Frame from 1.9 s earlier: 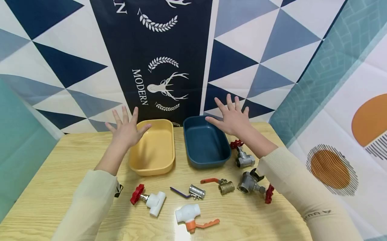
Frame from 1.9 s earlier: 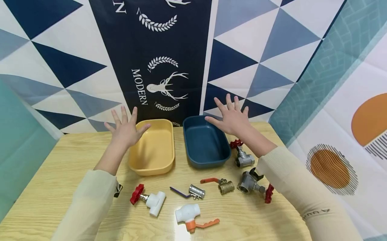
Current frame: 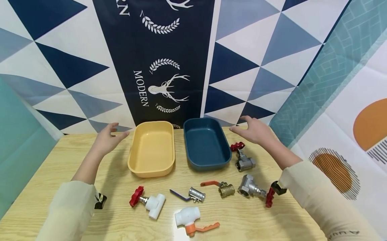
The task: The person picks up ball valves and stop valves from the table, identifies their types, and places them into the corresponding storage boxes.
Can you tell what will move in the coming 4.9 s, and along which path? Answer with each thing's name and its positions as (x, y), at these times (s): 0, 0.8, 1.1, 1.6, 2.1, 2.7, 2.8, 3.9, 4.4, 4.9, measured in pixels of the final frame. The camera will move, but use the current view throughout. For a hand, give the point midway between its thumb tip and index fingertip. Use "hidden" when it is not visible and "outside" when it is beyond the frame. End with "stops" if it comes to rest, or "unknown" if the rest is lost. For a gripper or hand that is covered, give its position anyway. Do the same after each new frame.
small silver stop valve with red handwheel: (243, 159) (243, 159) (243, 159) (243, 159) (241, 157) (240, 156) (240, 156) (244, 151) (244, 147) (244, 144)
left hand: (129, 127) (133, 138) (135, 141) (138, 144) (139, 146) stops
right hand: (243, 122) (248, 141) (249, 147) (247, 152) (244, 155) (244, 156) (244, 156) (248, 151) (249, 147) (248, 145)

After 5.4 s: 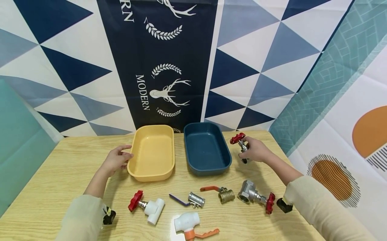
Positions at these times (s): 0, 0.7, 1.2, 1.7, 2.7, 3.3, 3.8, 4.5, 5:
small silver stop valve with red handwheel: (243, 147) (241, 145) (237, 142) (233, 141) (222, 139) (216, 138) (210, 138) (203, 137) (198, 136)
right hand: (247, 148) (244, 145) (240, 143) (235, 142) (224, 140) (219, 139) (213, 139) (205, 138) (201, 137)

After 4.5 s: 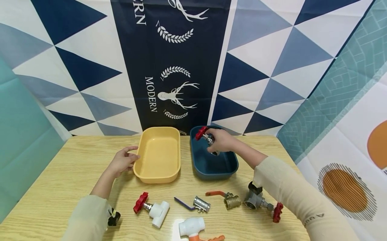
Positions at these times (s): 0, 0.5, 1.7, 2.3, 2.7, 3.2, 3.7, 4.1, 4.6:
small silver stop valve with red handwheel: (210, 140) (205, 139) (193, 137) (188, 138) (184, 136) (179, 138) (174, 138) (172, 138) (169, 139)
right hand: (212, 141) (208, 140) (196, 139) (191, 139) (188, 138) (183, 139) (178, 140) (176, 140) (173, 141)

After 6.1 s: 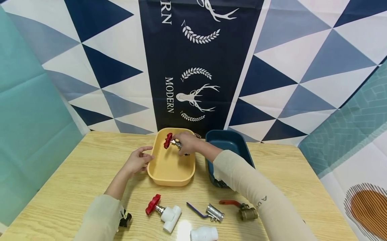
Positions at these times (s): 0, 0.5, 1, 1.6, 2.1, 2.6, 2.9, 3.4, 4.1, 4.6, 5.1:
right hand: (182, 147) (181, 148) (180, 149) (180, 149) (180, 149) (180, 149) (181, 148) (181, 147) (181, 145) (185, 144) (193, 145)

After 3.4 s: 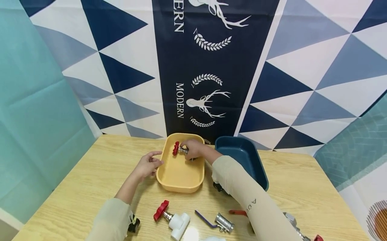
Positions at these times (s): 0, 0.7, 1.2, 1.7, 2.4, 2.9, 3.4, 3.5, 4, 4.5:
right hand: (190, 152) (190, 150) (194, 149) (202, 150) (210, 153) (222, 155) (233, 158) (235, 159) (247, 164) (260, 171)

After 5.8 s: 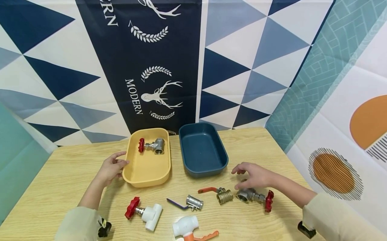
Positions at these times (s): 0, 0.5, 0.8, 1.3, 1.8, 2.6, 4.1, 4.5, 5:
large silver stop valve with red handwheel: (251, 195) (251, 195) (248, 191) (248, 191) (248, 191) (247, 188) (239, 169) (233, 165) (227, 160)
right hand: (240, 179) (244, 186) (245, 190) (248, 191) (249, 192) (249, 187) (241, 169) (236, 164) (230, 160)

